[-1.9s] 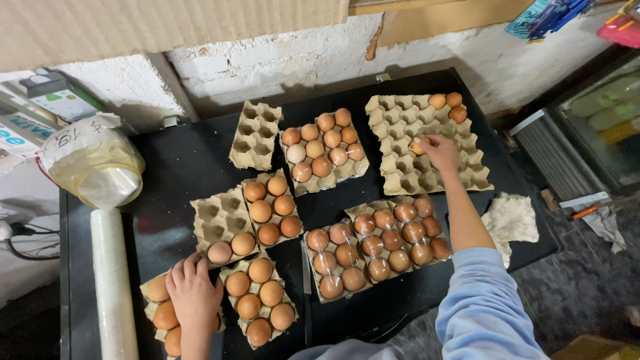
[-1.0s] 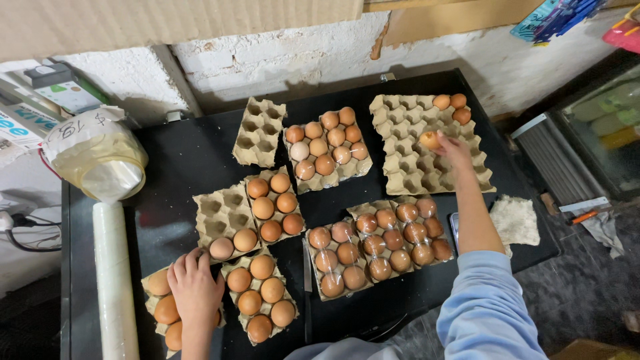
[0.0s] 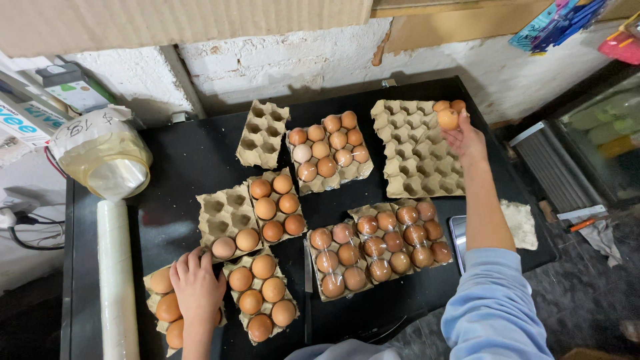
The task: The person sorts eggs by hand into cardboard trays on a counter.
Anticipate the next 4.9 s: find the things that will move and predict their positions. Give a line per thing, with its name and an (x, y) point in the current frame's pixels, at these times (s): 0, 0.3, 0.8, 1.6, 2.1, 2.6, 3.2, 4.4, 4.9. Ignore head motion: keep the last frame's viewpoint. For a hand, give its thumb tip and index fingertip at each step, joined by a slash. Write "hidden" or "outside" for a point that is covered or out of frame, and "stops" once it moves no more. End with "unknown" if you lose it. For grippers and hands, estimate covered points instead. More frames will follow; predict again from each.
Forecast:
light brown egg: (448, 119) (461, 102) (429, 150) stops
brown egg: (441, 106) (441, 106) (441, 106) (445, 104) (445, 104) (383, 109) (226, 224) stops
right hand: (464, 110)/(446, 121) (479, 96)/(465, 107) (437, 145)/(443, 143) (443, 115)/(441, 94) (445, 113)/(441, 95) (387, 122)/(388, 102) (232, 239)/(221, 221) (461, 148)/(468, 137) (458, 123)/(475, 114)

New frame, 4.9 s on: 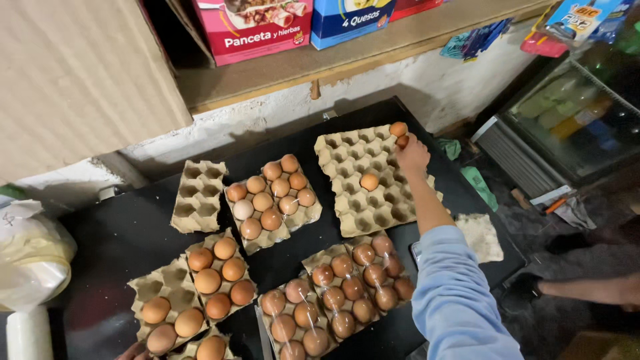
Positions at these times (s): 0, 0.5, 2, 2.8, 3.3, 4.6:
dark brown egg: (403, 141) (407, 137) (169, 300) stops
reddish brown egg: (398, 129) (398, 129) (398, 129) (397, 130) (399, 130) (131, 303)
right hand: (395, 148)/(409, 137) (401, 132)/(417, 131) (222, 300)/(218, 275) (392, 141)/(399, 119) (393, 134)/(396, 120) (135, 322)/(116, 306)

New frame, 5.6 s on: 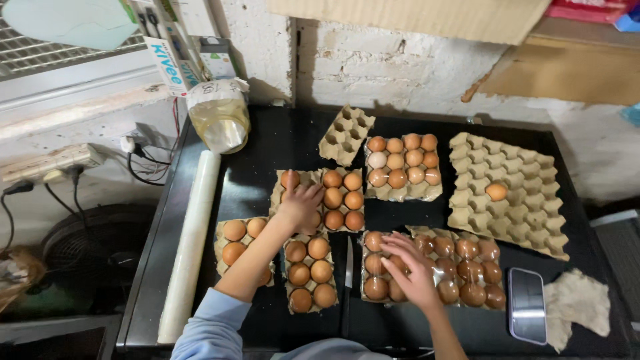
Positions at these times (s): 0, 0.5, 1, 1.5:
reddish brown egg: (290, 179) (276, 174) stops
six-cup cardboard egg tray: (295, 200) (288, 190) stops
left hand: (315, 238)/(326, 194) (311, 227)/(312, 184) (384, 312)/(372, 257) (380, 313)/(369, 259)
right hand: (386, 266)/(382, 251) (417, 281)/(411, 268) (502, 278)/(516, 265) (487, 288)/(499, 269)

